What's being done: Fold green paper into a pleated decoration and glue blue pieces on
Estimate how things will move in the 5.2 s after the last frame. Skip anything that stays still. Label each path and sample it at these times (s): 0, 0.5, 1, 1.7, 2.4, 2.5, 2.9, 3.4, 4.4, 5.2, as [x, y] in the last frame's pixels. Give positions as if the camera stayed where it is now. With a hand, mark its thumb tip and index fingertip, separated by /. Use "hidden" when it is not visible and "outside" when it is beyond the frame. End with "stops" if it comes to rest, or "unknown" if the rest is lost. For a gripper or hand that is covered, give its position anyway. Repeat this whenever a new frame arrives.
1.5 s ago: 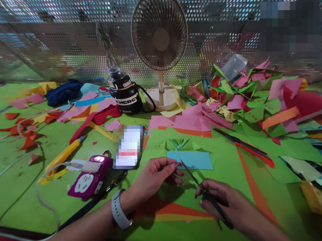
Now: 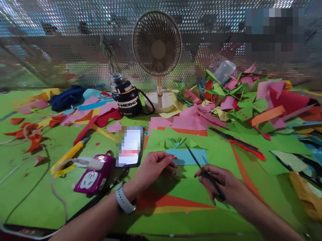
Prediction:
black scissors: [203, 171] [231, 185] [225, 154] [224, 148] hidden hidden hidden [224, 148] stops
green pleated paper decoration: [178, 143] [178, 143] [178, 143] [178, 143] [182, 143] [182, 142] [186, 140] [183, 143] [185, 150] [188, 150]
tiny blue paper piece: [175, 157] [170, 152] hidden hidden hidden hidden hidden hidden hidden hidden
left hand: [176, 158]/[176, 161] [171, 153]/[170, 156] [164, 148]/[162, 149] [165, 153]/[171, 147] [166, 150]/[169, 142] [166, 147]/[169, 141] [162, 144]/[169, 142] [176, 154]/[176, 153] [189, 168]/[179, 164] [183, 161]/[175, 159]
right hand: [196, 179]/[196, 180] [229, 199]/[216, 183] [225, 159]/[225, 156] [225, 149]/[222, 144] [205, 144]/[197, 137] [206, 143]/[197, 137] [209, 142]/[201, 135] [208, 151]/[194, 142] [196, 150]/[197, 162] [232, 186]/[217, 179]

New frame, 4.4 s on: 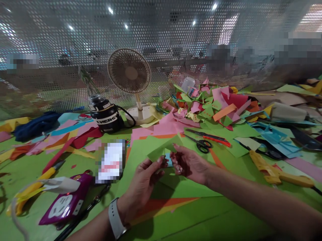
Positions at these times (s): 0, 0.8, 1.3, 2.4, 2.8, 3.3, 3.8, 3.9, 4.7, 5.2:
yellow hot glue gun: [267, 170] [267, 170] [266, 172] [186, 156] [187, 156] [185, 156] [186, 156] [186, 156] [187, 157] [202, 154]
green pleated paper decoration: [164, 150] [167, 149] [169, 151] [155, 149] [155, 149] [156, 149] [155, 149] [155, 149] [155, 148] [156, 147]
left hand: [164, 161]/[158, 161] [160, 157]/[155, 159] [162, 159]/[155, 161] [164, 157]/[162, 161] [164, 158]/[164, 159] [164, 158]/[164, 159] [164, 158]/[164, 159] [164, 158]/[164, 159] [161, 160]/[161, 165] [155, 150]/[151, 155]
right hand: [170, 145]/[174, 156] [200, 166]/[192, 167] [279, 179]/[266, 167] [182, 171]/[181, 163] [182, 170]/[182, 166] [181, 168]/[182, 167] [180, 168]/[184, 167] [180, 168]/[183, 168] [183, 167]/[184, 168] [198, 163]/[199, 159]

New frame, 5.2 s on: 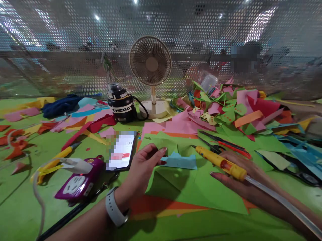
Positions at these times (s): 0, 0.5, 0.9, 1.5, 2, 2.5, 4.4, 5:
yellow hot glue gun: [224, 164] [241, 162] [268, 171] [286, 175] [283, 172] [280, 169] stops
green pleated paper decoration: [169, 145] [175, 146] [179, 147] [173, 141] [164, 139] [158, 137] [161, 138] [169, 145]
left hand: [169, 150]/[164, 153] [171, 152]/[163, 153] [171, 154]/[163, 154] [162, 144]/[153, 145] [155, 141]/[147, 143] [147, 138]/[139, 140] [150, 139]/[143, 142] [176, 147]/[166, 154]
right hand: [214, 172]/[215, 168] [251, 168]/[248, 159] [282, 182]/[280, 174] [291, 186]/[292, 178] [246, 173]/[242, 153] [174, 174]/[174, 148] unknown

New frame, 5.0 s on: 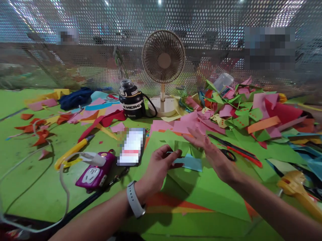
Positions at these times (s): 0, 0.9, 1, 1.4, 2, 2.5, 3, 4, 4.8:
green pleated paper decoration: [179, 149] [175, 144] [175, 144] [178, 144] [179, 144] [179, 144] [180, 145] [180, 146] [179, 149]
left hand: [186, 151]/[175, 156] [186, 152]/[177, 156] [186, 153]/[175, 157] [188, 156]/[179, 159] [187, 154]/[178, 159] [187, 154]/[179, 161] [188, 156]/[180, 163] [187, 158]/[180, 160] [186, 154]/[176, 161]
right hand: [203, 139]/[183, 136] [183, 161]/[175, 142] [182, 162]/[175, 143] [187, 148]/[181, 139] [187, 149]/[180, 141] [187, 149]/[181, 140] [186, 151]/[180, 142] [190, 153]/[181, 143] [188, 154]/[179, 144]

